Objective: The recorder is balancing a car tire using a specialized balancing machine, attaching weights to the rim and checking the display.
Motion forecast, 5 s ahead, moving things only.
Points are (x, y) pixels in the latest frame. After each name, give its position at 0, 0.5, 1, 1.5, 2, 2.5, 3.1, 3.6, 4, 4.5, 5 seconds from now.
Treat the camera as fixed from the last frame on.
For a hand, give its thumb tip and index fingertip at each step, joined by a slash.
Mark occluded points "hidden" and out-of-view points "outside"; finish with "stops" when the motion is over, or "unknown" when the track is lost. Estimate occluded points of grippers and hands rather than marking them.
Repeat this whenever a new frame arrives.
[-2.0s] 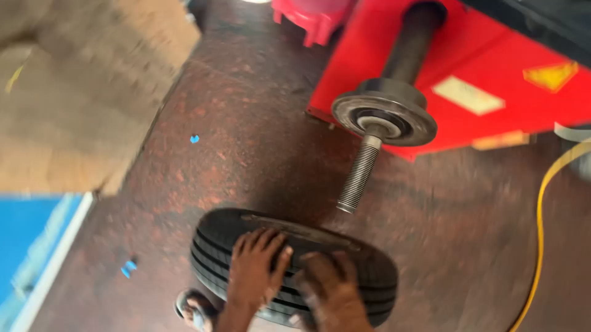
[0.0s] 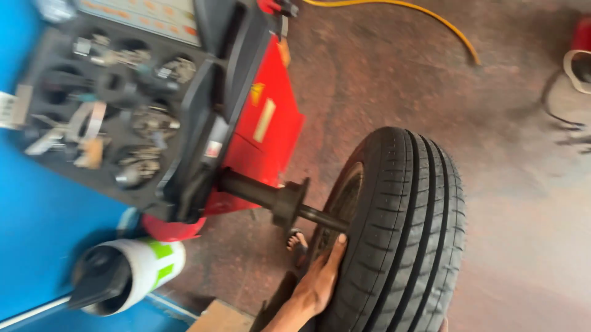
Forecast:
car wheel with black tire: (386, 235) (327, 207) (271, 199) (287, 190) (268, 205) (265, 192) (275, 194) (260, 194) (276, 205) (283, 209) (272, 197)
small metal centering cone: (127, 175) (127, 175) (127, 175) (115, 172) (361, 239) (364, 229) (317, 213) (310, 213) (312, 213) (315, 213) (319, 213)
black two-handled wing nut: (115, 83) (115, 83) (115, 83) (115, 83) (115, 83) (115, 83) (115, 83) (115, 83) (115, 83) (116, 80) (377, 237)
left hand: (337, 236)/(339, 248) (271, 208)/(292, 212) (222, 180)/(256, 200) (242, 173)/(265, 196) (218, 169)/(244, 181) (190, 185)/(205, 190) (213, 190)/(229, 191) (149, 209)/(162, 203) (215, 190)/(240, 191) (229, 195)/(246, 194) (212, 185)/(231, 199)

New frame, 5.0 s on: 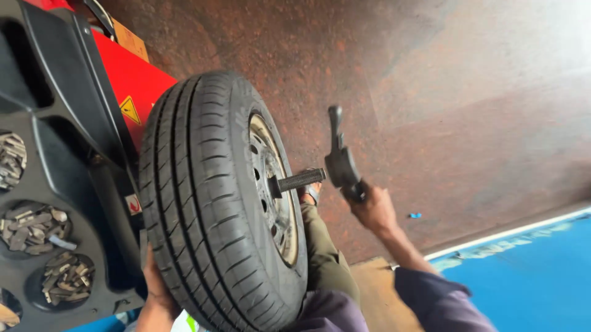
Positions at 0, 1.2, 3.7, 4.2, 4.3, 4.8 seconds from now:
car wheel with black tire: (224, 203) (216, 187) hidden hidden hidden (214, 185)
black two-handled wing nut: (342, 166) (297, 177) (294, 181) (296, 182) (300, 182) (295, 187)
left hand: (153, 241)/(187, 236) (179, 273)/(159, 256) unknown
right hand: (343, 189)/(354, 185) (313, 195)/(307, 181) (305, 215)/(312, 222) (278, 135)/(284, 138) (290, 148)/(290, 151) (302, 202)/(299, 190)

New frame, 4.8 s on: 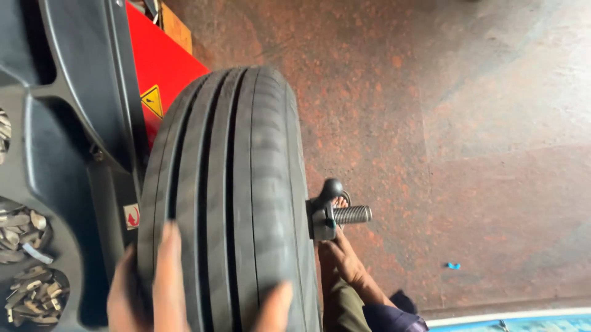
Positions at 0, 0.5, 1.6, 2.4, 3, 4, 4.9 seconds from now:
car wheel with black tire: (229, 207) (235, 225) (248, 229) (252, 226) (256, 202) (258, 268) (278, 251)
black two-handled wing nut: (322, 218) (322, 208) (326, 199) (332, 197) (337, 181) hidden hidden
left hand: (268, 281)/(170, 230) outside/(237, 267) outside outside outside outside outside
right hand: (329, 238)/(327, 222) (329, 229)/(324, 229) (332, 225)/(330, 204) (331, 225)/(335, 210) (327, 231)/(332, 218) outside outside

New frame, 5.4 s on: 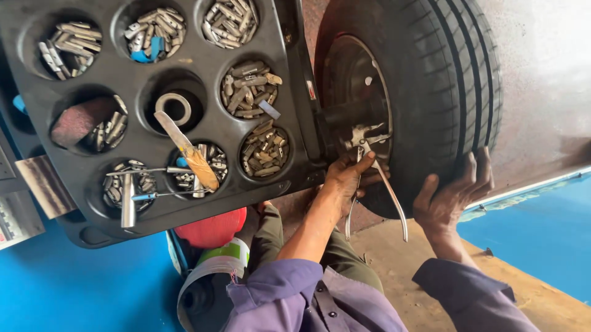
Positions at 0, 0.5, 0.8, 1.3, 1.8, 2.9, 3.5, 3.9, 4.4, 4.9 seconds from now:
metal wheel-weight pliers: (367, 171) (360, 186) (362, 186) (359, 198) (350, 199) (306, 212) (306, 197) (340, 184) (361, 185) (362, 189)
left hand: (370, 153)/(370, 156) (367, 168)/(370, 174) (365, 166)/(364, 176) (374, 186)/(363, 178) (357, 194)/(351, 183) (302, 204)/(310, 203) (311, 189)/(312, 188) (343, 173)/(347, 174) (369, 169)/(370, 178) (365, 173)/(359, 184)
right hand: (432, 172)/(471, 151) (415, 201)/(460, 186) (368, 211)/(348, 209) (347, 208)/(335, 209) (339, 212)/(324, 206) (341, 274)/(328, 238) (455, 70)/(495, 31) (426, 180)/(459, 155) (437, 102)/(462, 63) (430, 142)/(461, 111)

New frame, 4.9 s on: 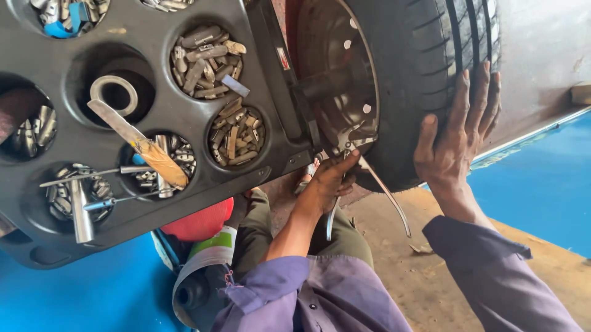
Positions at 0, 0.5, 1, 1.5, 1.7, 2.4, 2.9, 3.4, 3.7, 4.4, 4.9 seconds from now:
car wheel with black tire: (395, 78) (400, 79) (401, 72) (401, 72) (401, 72) (401, 72) (407, 61) (407, 50) (364, 62) (392, 63) (396, 57)
metal wheel-weight pliers: (354, 171) (353, 165) (345, 166) (347, 161) (341, 161) (283, 189) (510, 151) (482, 138) (470, 133) (482, 120) (390, 50)
left hand: (356, 152)/(351, 164) (357, 149)/(354, 161) (354, 144)/(353, 157) (360, 176)/(337, 164) (337, 176)/(338, 172) (286, 200)/(295, 208) (523, 134)/(510, 84) (531, 60)/(536, 18) outside (531, 26)/outside (385, 87)/(357, 62)
right hand: (430, 112)/(464, 72) (431, 124)/(469, 84) (415, 144)/(469, 118) (333, 196)/(317, 198) (309, 186)/(315, 186) (353, 252)/(303, 259) (486, 188)/(494, 193) (489, 163)/(485, 162) (483, 160)/(477, 157) (493, 151)/(489, 147) (425, 129)/(433, 92)

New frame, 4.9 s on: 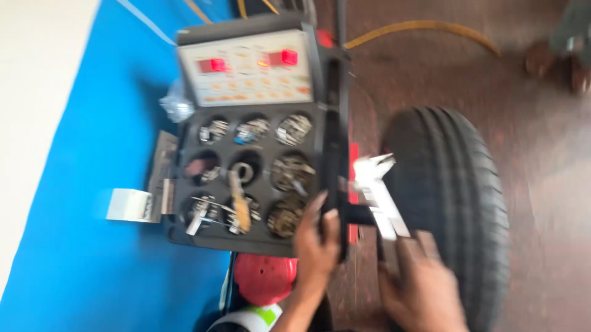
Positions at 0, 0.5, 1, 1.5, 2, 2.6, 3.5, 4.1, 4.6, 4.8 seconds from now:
car wheel with black tire: (443, 221) (443, 221) (443, 221) (412, 206) (374, 204) stops
metal wheel-weight pliers: (380, 198) (238, 184) stops
left hand: (331, 212)/(322, 192) (208, 138)/(194, 123) (216, 116)/(205, 108) stops
right hand: (381, 265)/(395, 238) (239, 219)/(242, 194) (321, 224)/(337, 202) (411, 202)/(443, 201) (402, 190)/(434, 190) (405, 188)/(438, 187) (405, 187)/(437, 188) stops

